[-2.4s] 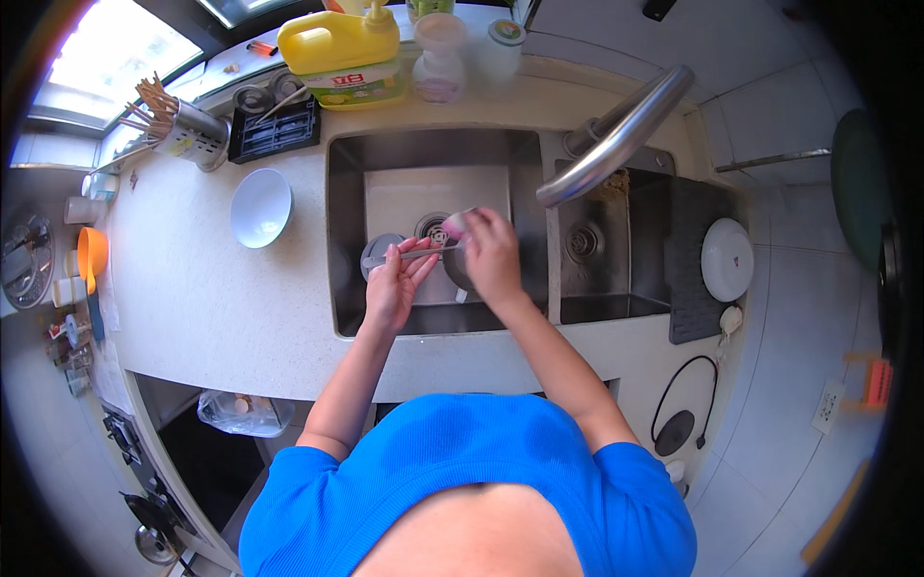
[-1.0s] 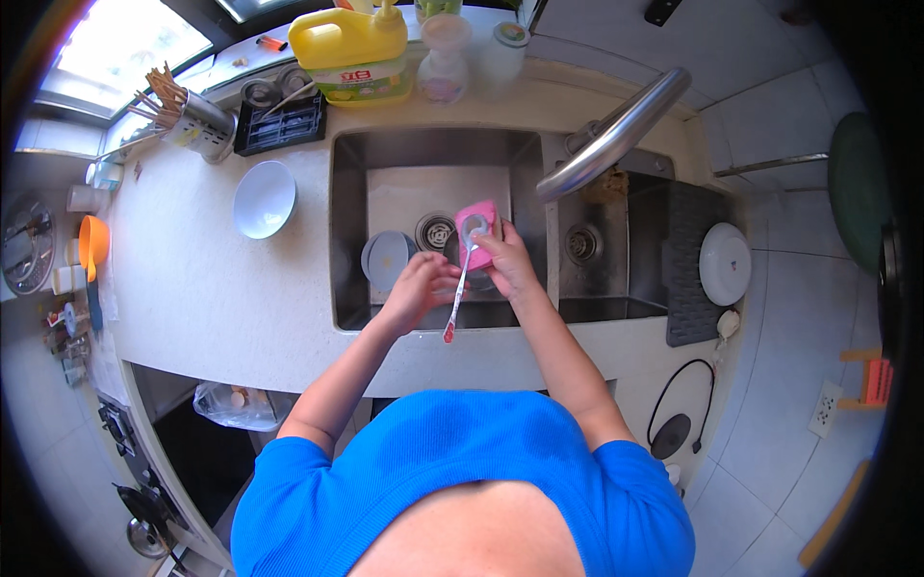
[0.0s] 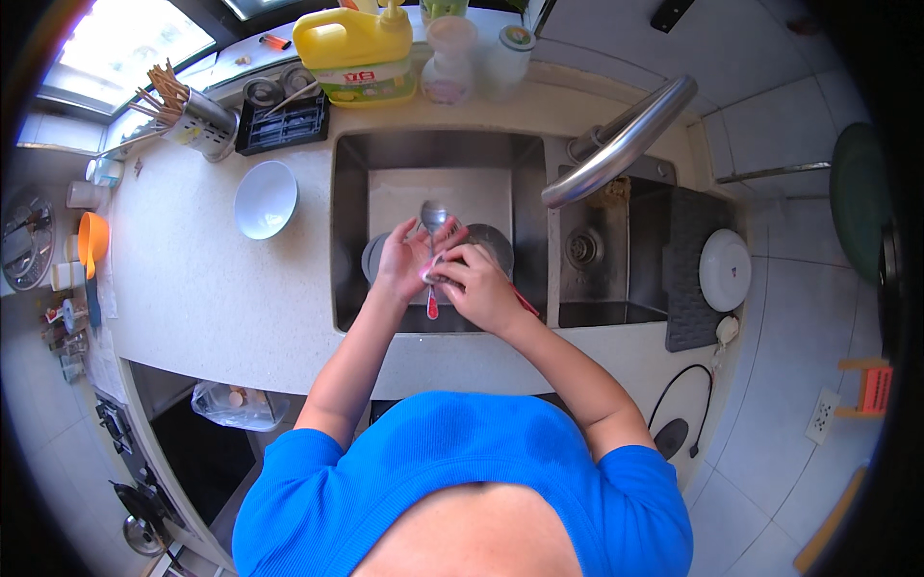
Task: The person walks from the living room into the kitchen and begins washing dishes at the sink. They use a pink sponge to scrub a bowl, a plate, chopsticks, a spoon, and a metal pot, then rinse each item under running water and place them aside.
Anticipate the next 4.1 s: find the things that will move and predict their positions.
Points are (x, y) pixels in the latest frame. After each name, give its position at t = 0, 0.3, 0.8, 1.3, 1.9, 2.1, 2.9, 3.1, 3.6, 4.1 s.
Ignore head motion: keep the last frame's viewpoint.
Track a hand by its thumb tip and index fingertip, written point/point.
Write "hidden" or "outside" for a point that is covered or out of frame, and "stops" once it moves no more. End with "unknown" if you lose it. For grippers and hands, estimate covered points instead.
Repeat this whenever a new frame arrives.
pink sponge: (432, 273) (454, 290) (507, 297) (499, 301) (499, 291) (466, 271) (443, 244) (438, 285) (436, 279) (434, 274)
metal spoon: (432, 257) (425, 250) (372, 208) (234, 268) (257, 283) stops
white bowl with blue pattern: (384, 260) (384, 260) (384, 260) (384, 260) (389, 261) (389, 261) (441, 247) (437, 253) (452, 267) (446, 242)
left hand: (424, 224)/(447, 219) (423, 221)/(437, 211) (372, 217)/(381, 193) (236, 275)/(235, 261) (403, 274)/(417, 272) (402, 278)/(406, 270) (436, 242)/(420, 226) (421, 223)/(420, 220) (433, 241)/(433, 237) (412, 225)/(424, 222)
right hand: (444, 283)/(440, 270) (457, 284)/(457, 272) (512, 276)/(506, 274) (504, 281)/(498, 278) (502, 275)/(501, 271) (469, 268)/(472, 253) (448, 229)/(441, 225) (425, 274)/(418, 264) (463, 272)/(462, 265) (439, 272)/(436, 266)

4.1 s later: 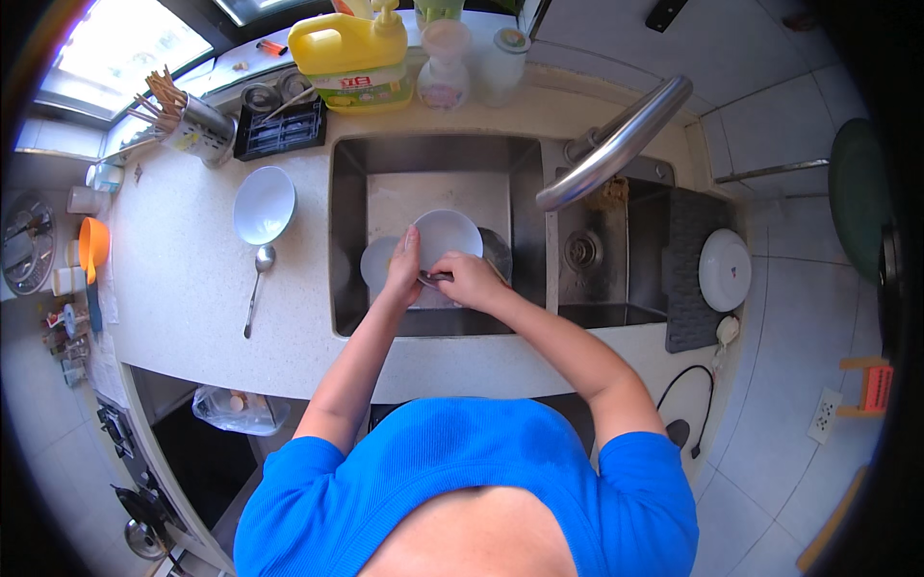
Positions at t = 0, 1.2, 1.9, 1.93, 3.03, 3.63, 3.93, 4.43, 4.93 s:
pink sponge: (433, 278) (477, 268) (429, 260) (429, 261) (433, 253) (470, 285) (488, 264) (507, 284) (509, 281)
white bowl with blue pattern: (445, 247) (433, 242) (457, 264) (456, 267) (441, 261) (424, 262) (407, 257) (252, 201) (261, 204)
left hand: (411, 229)/(424, 227) (431, 265)/(439, 257) (471, 270)/(458, 243) (468, 275)/(455, 248) (439, 269)/(452, 270) (430, 282)/(451, 282) (419, 278)/(435, 280) (243, 230)/(234, 227) (329, 266)/(326, 267)
right hand: (438, 276)/(436, 270) (483, 266)/(481, 251) (469, 247)/(448, 243) (469, 249)/(449, 246) (457, 273)/(446, 257) (472, 276)/(469, 260) (493, 256)/(490, 243) (515, 272)/(511, 261) (520, 266)/(512, 261)

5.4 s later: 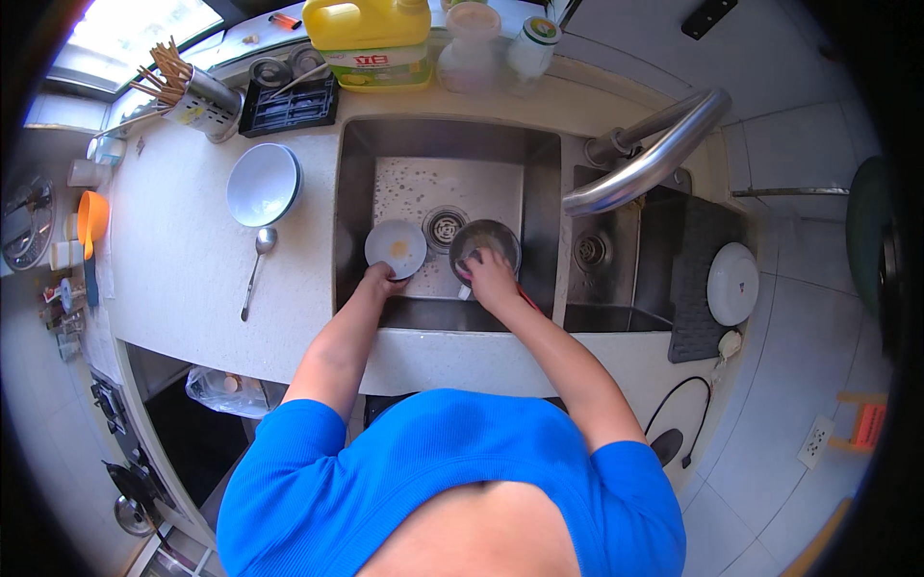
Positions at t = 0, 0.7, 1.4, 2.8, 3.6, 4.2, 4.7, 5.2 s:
pink sponge: (469, 265) (441, 224) (426, 257) (419, 252) (479, 246) (467, 254) (484, 231) (467, 237)
white bowl with blue pattern: (396, 250) (431, 230) (449, 229) (439, 223) (423, 236) (431, 225) (447, 243) (432, 243)
left hand: (395, 270)/(394, 260) (423, 216)/(419, 210) (413, 207)/(418, 200) (412, 199)/(422, 201) (416, 240)/(420, 226) (418, 229)/(423, 210) (437, 268)/(443, 250) (419, 253)/(425, 236)
right hand: (472, 272)/(472, 261) (440, 212)/(435, 208) (417, 244)/(412, 236) (418, 259)/(420, 247) (481, 254)/(481, 240) (473, 229)/(465, 224) (482, 217)/(470, 209) (475, 242)/(474, 222)

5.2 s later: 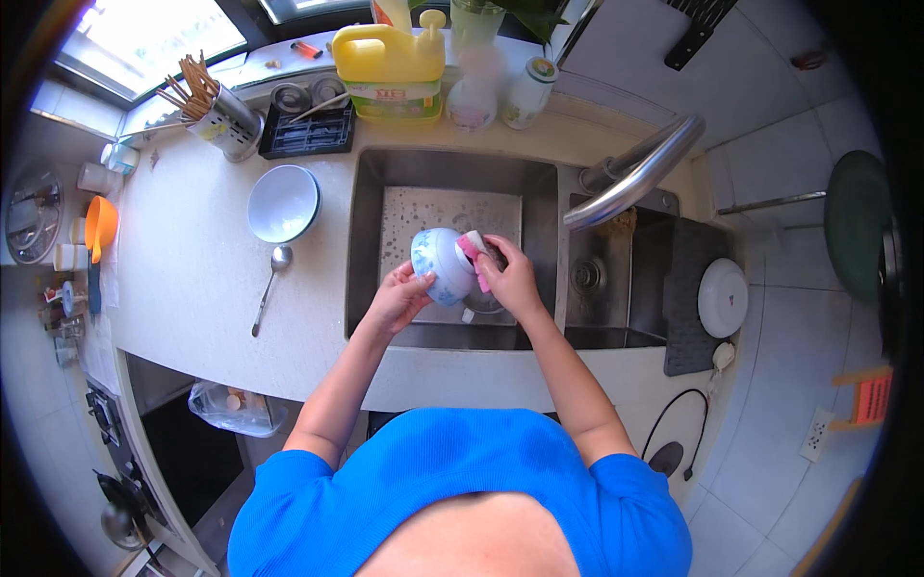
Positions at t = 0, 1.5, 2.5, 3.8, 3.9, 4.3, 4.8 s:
pink sponge: (475, 260) (543, 280) (469, 263) (457, 280) (456, 271) (516, 291) (514, 299)
white bowl with blue pattern: (443, 265) (278, 204) stops
bunch of red-ended wooden chopsticks: (514, 306) (514, 306) (438, 317) (442, 277) (444, 278) (337, 270) (315, 264)
left hand: (431, 275)/(436, 260) (484, 297)/(489, 313) (449, 316)/(465, 311) (437, 282)/(436, 278) (434, 288)/(437, 280) (331, 284)/(331, 269) (310, 276)/(305, 256)
right hand: (483, 264)/(482, 246) (557, 273)/(550, 265) (485, 271)/(477, 258) (472, 295)/(466, 278) (479, 274)/(471, 259) (520, 284)/(522, 275) (516, 291)/(517, 282)

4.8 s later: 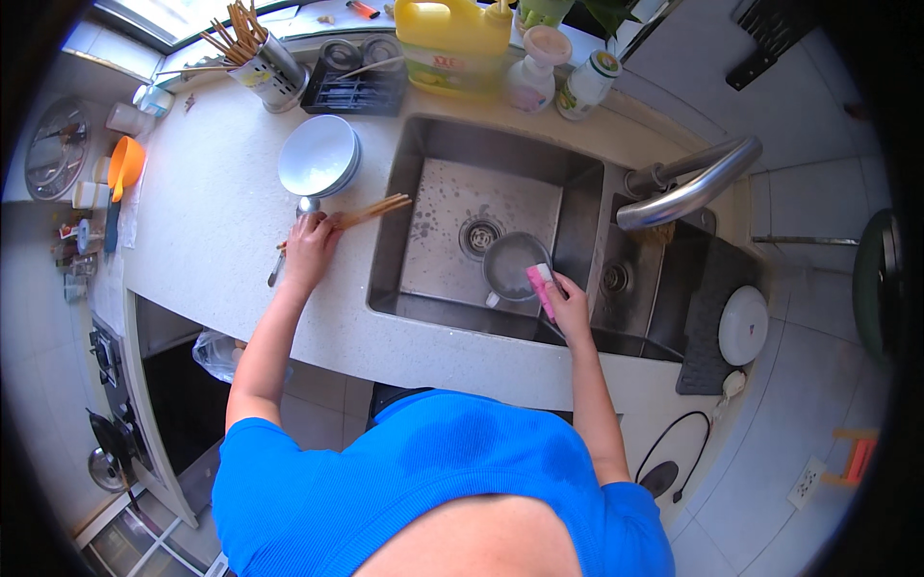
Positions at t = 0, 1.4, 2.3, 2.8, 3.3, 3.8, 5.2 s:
pink sponge: (543, 290) (554, 294) (543, 289) (526, 265) (493, 216) (503, 251) (511, 266)
white metal pot with handle: (515, 267) (510, 271) (504, 245) (495, 232) (527, 237) (528, 233) (512, 225)
left hand: (339, 234)/(337, 213) (494, 291)/(490, 295) (477, 228)/(476, 220) (474, 186)/(474, 193) (469, 187)/(485, 196) (473, 175)/(490, 189) (469, 160)/(482, 178)
right hand: (547, 282)/(548, 273) (570, 285)/(563, 279) (558, 281)/(551, 276) (549, 259)/(536, 251) (504, 204)/(508, 197) (490, 236)/(489, 233) (503, 267)/(497, 262)

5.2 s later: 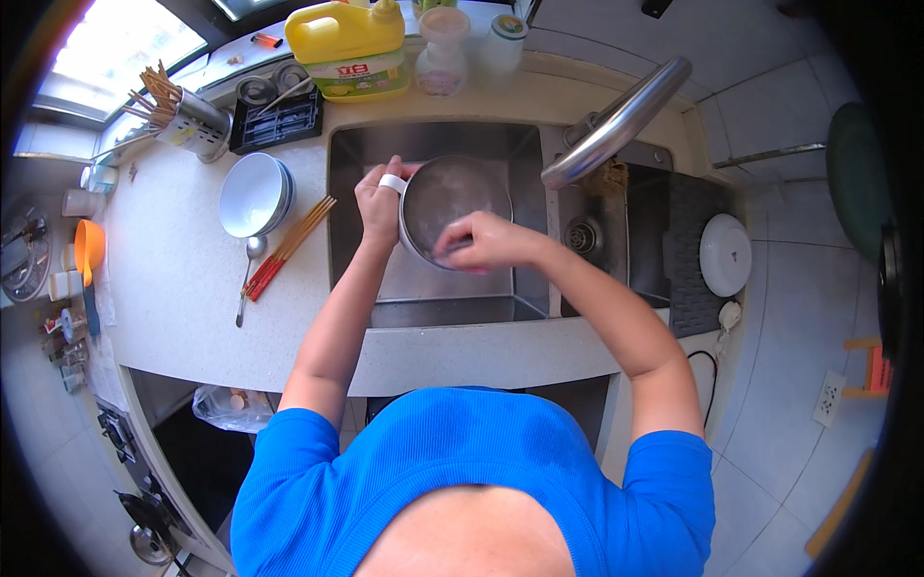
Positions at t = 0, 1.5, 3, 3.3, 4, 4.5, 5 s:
pink sponge: (459, 254) (445, 256) (469, 208) (486, 200) (429, 238) (443, 242) (478, 241)
white metal pot with handle: (453, 212) (461, 218) (456, 250) (465, 250) (441, 217) (462, 236) (456, 235)
left hand: (395, 159)/(412, 174) (401, 166)/(417, 176) (428, 265)/(438, 253) (422, 274)/(437, 256) (436, 254)/(453, 249) (438, 266)/(453, 257) (443, 244)/(462, 240)
right hand: (451, 257)/(445, 254) (451, 257)/(442, 249) (460, 241)/(448, 226) (485, 202)/(479, 192) (450, 253)/(439, 230) (465, 257)/(449, 241) (477, 257)/(471, 239)

